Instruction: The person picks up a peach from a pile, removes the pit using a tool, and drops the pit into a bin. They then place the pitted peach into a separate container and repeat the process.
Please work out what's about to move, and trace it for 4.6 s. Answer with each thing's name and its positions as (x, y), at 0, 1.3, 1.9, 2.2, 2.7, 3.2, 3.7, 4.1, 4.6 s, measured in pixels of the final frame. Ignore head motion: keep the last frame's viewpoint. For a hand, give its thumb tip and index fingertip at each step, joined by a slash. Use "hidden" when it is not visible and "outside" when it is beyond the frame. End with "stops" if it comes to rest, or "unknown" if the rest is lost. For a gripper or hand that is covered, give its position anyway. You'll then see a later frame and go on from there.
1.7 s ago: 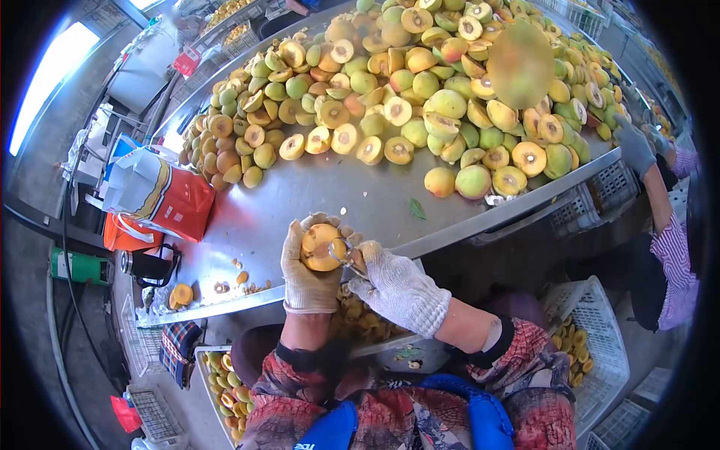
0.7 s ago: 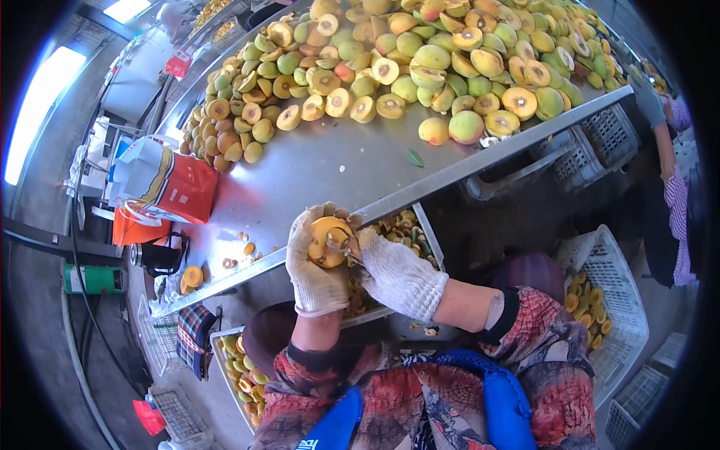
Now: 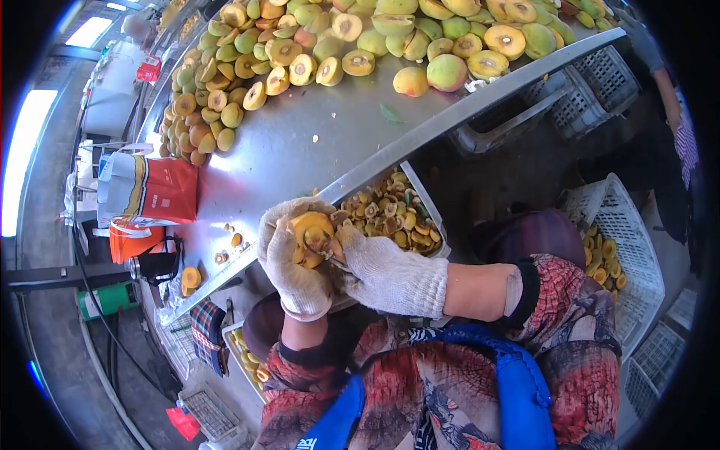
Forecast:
yellow peach half: (312, 238) (306, 237) (301, 234) (296, 237) (311, 233) (315, 227) (320, 232) (325, 230) (311, 237)
metal pitting knife: (335, 259) (323, 258) (325, 247) (323, 247) (321, 200) (331, 188) (344, 195) (349, 200) (338, 238)
left hand: (281, 224)/(301, 207) (284, 224)/(293, 209) (272, 213)/(291, 202) (262, 215)/(283, 209) (274, 211)/(311, 194) (263, 204)/(305, 196) (283, 208)/(311, 187) (276, 200)/(313, 187) (263, 207)/(304, 208)
right hand: (340, 275)/(335, 246) (329, 273)/(327, 252) (337, 262)/(333, 241) (328, 268)/(328, 237) (323, 227)/(330, 203) (324, 220)/(330, 192) (320, 223)/(319, 215) (339, 234)/(333, 206) (349, 262)/(340, 240)

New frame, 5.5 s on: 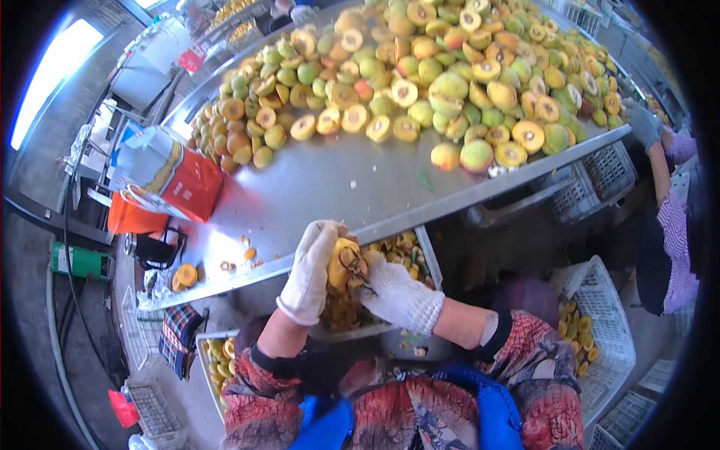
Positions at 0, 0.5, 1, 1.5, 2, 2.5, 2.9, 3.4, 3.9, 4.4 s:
yellow peach half: (343, 262) (354, 276) (343, 249) (346, 272) (348, 272) (352, 263) (353, 266) (355, 258) (357, 254) (354, 270)
metal pitting knife: (361, 272) (368, 291) (369, 269) (364, 288) (363, 291) (360, 288) (362, 292) (361, 282) (365, 274) (362, 287)
left hand: (324, 226)/(348, 239) (348, 251)/(357, 256) (354, 234)/(358, 220) (352, 257)/(358, 246) (358, 257)/(369, 251) (369, 256)/(374, 255) (370, 261)/(376, 261) (365, 246)/(371, 248) (363, 233)/(367, 236) (369, 251)/(370, 254)
right hand: (357, 292)/(358, 270) (358, 308)/(360, 281) (351, 301)/(349, 282) (352, 317)/(353, 301) (351, 318)/(350, 293) (350, 317)/(353, 304) (357, 323)/(354, 322) (355, 302)/(361, 283) (365, 289)/(368, 267) (355, 324)/(358, 318)

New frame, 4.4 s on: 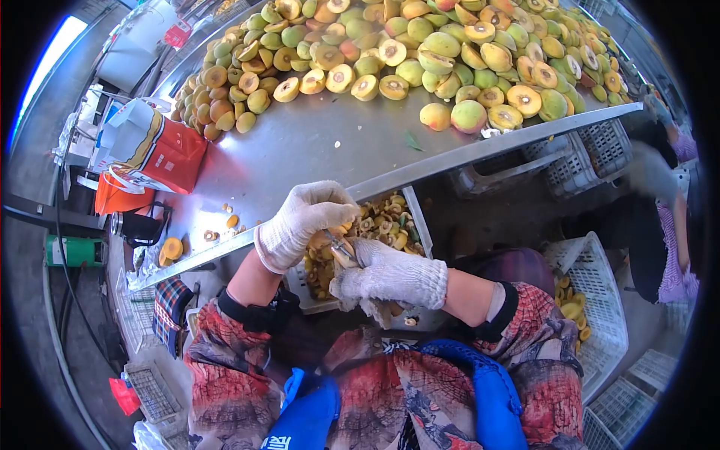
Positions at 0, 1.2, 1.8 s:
left hand: (349, 210)/(352, 213) (316, 194)/(327, 193) (307, 204)/(316, 204)
right hand: (335, 290)/(338, 284) (348, 261)/(346, 238) (352, 238)/(358, 217)

